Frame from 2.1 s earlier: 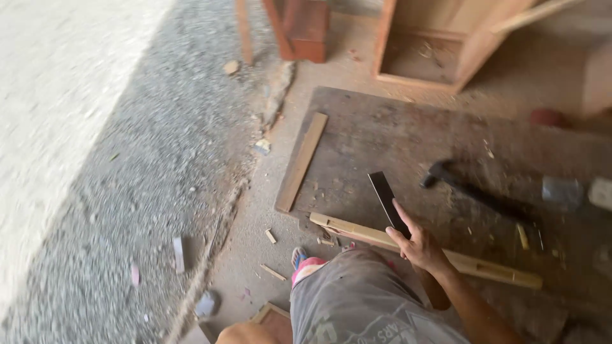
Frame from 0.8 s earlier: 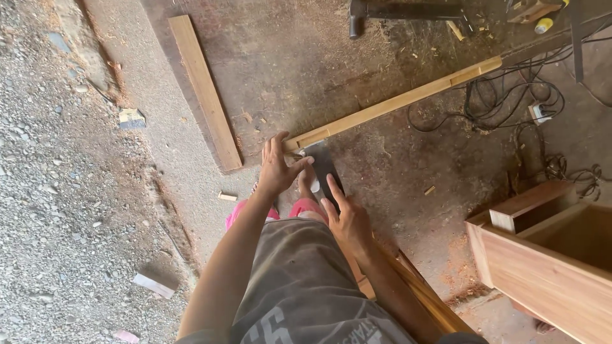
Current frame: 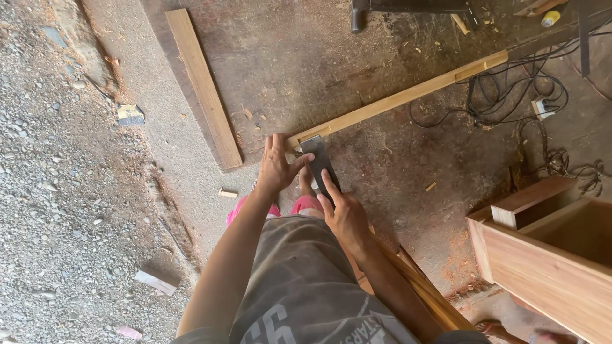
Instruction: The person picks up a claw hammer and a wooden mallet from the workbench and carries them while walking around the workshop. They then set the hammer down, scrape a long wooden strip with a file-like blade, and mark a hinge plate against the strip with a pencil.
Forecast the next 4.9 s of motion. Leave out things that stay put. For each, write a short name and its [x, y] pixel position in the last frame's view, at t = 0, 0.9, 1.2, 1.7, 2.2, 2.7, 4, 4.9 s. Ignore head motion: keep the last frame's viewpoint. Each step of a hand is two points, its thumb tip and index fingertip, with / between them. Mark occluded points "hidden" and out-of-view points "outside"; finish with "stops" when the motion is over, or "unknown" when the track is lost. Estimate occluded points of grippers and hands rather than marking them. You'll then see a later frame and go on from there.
wide flat chisel with wooden handle: [327, 183] [322, 179] [344, 167] [324, 176] [348, 167] [334, 181] [333, 175] [423, 163]
left hand: [314, 159]/[288, 136] [309, 152]/[287, 137] [311, 155]/[286, 133] [316, 160]/[291, 132] [310, 153]/[289, 131] [269, 109]/[269, 108] [320, 164]/[296, 130] [289, 184]/[268, 155]
right hand: [317, 198]/[324, 171] [312, 194]/[319, 168] [333, 179]/[347, 153] [313, 189]/[321, 163] [344, 168]/[358, 141] [325, 194]/[334, 168] [323, 187]/[334, 159] [408, 162]/[442, 135]

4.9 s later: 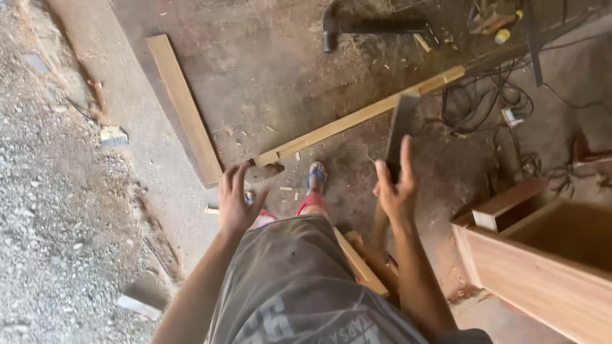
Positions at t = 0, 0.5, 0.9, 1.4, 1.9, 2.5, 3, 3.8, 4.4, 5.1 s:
wide flat chisel with wooden handle: [393, 164] [393, 183] [394, 169] [387, 164] [386, 164] [380, 158] [392, 158] [412, 144] [386, 158] [418, 140]
left hand: [268, 190]/[245, 163] [311, 209]/[305, 198] [341, 167]/[327, 159] [369, 138]/[335, 115] [366, 136]/[332, 116] [365, 135]/[336, 116] [369, 135]/[336, 109] [375, 132]/[340, 108] [369, 134]/[338, 111] [368, 137]/[341, 106]
right hand: [379, 164]/[408, 137] [381, 188]/[390, 161] [386, 179]/[394, 152] [378, 177]/[384, 149] [378, 175]/[383, 148] [370, 170]/[377, 140] [381, 167]/[388, 140] [398, 155]/[410, 129] [377, 170]/[386, 141] [404, 151]/[417, 123]

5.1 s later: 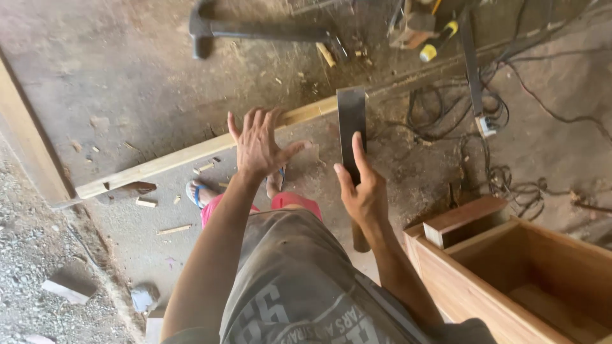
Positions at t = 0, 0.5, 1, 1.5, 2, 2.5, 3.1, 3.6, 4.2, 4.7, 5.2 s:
wide flat chisel with wooden handle: [354, 161] [324, 175] [324, 175] [325, 172] [323, 167] [348, 172] [321, 177] [312, 179] [329, 171] [315, 169] [343, 155]
left hand: [305, 151]/[277, 113] [305, 149]/[278, 113] [305, 147]/[279, 117] [304, 148]/[279, 116] [305, 153]/[279, 117] [312, 118]/[313, 106] [210, 115]/[212, 114] [244, 136]/[244, 133] [245, 135]/[246, 130] [249, 139]/[247, 135] [272, 158]/[249, 135]
right hand: [336, 173]/[354, 140] [313, 187]/[325, 156] [314, 187]/[325, 156] [314, 180]/[324, 149] [314, 181]/[323, 150] [335, 179]/[352, 150] [310, 190]/[320, 159] [302, 195]/[310, 162] [318, 174]/[334, 144] [304, 180]/[314, 148] [330, 162]/[343, 122]

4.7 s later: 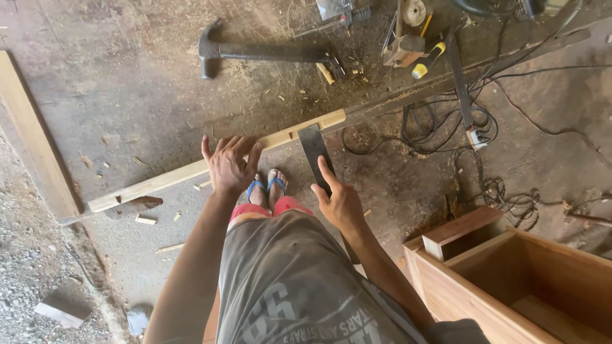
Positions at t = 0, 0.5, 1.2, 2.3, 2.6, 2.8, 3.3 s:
wide flat chisel with wooden handle: [323, 175] [348, 163] [340, 168] [286, 193] [289, 188] [292, 191] [336, 177]
left hand: [258, 144]/[257, 140] [281, 163]/[259, 140] [301, 219]/[297, 223] [278, 156]/[255, 136] [278, 154]/[254, 137] [281, 156]/[255, 134] [273, 161]/[260, 140]
right hand: [312, 185]/[322, 154] [338, 168]/[352, 129] [336, 179]/[333, 143] [283, 205]/[298, 173] [284, 200]/[297, 166] [286, 202]/[299, 168] [320, 171]/[360, 135]

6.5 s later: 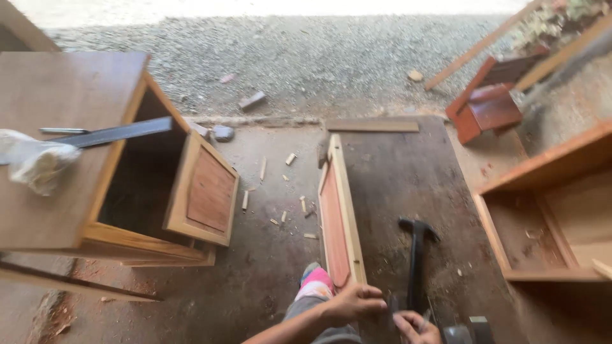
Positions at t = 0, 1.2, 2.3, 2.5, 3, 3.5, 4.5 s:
small metal hinge: [392, 304] [314, 267] [347, 266] [347, 266] [346, 265] stops
slim black and silver pencil: [425, 319] [390, 330] [412, 290] [411, 289] [400, 273] [382, 250] [375, 251]
left hand: [384, 304]/[374, 311] [315, 270]/[314, 263] [352, 260]/[336, 251] [354, 263]/[344, 267] [351, 261]/[343, 261] [348, 261]/[341, 263] [346, 261]/[338, 262]
right hand: [398, 319]/[396, 318] [372, 317]/[368, 308] [399, 281]/[396, 279] [398, 280]/[395, 277] [391, 268]/[389, 263] [375, 249]/[374, 248] [369, 250]/[369, 250]

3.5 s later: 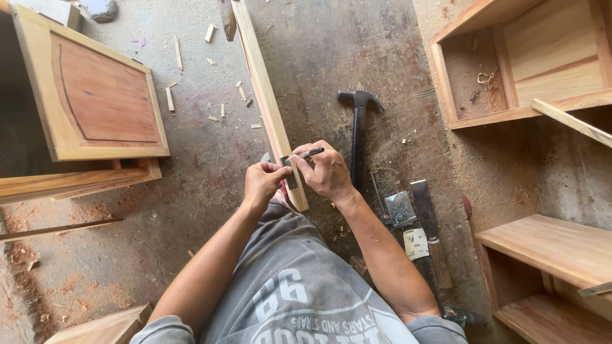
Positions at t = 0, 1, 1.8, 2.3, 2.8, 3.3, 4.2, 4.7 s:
small metal hinge: [289, 173] [290, 174] [289, 174] [288, 173] [289, 171] [293, 171] [361, 152] [357, 169]
slim black and silver pencil: [306, 154] [296, 159] [313, 177] [308, 180] [306, 182] [314, 179] [427, 269] [394, 279]
left hand: [289, 169]/[283, 173] [289, 168]/[281, 173] [289, 170]/[280, 174] [288, 168]/[282, 173] [289, 167]/[281, 171] [293, 167]/[285, 170] [366, 145]/[367, 141] [353, 169]/[359, 163]
right hand: [295, 157]/[296, 154] [287, 162]/[289, 160] [300, 184]/[300, 183] [296, 185]/[297, 182] [296, 186]/[296, 181] [303, 182]/[303, 181] [413, 265]/[408, 274] [379, 291]/[392, 299]

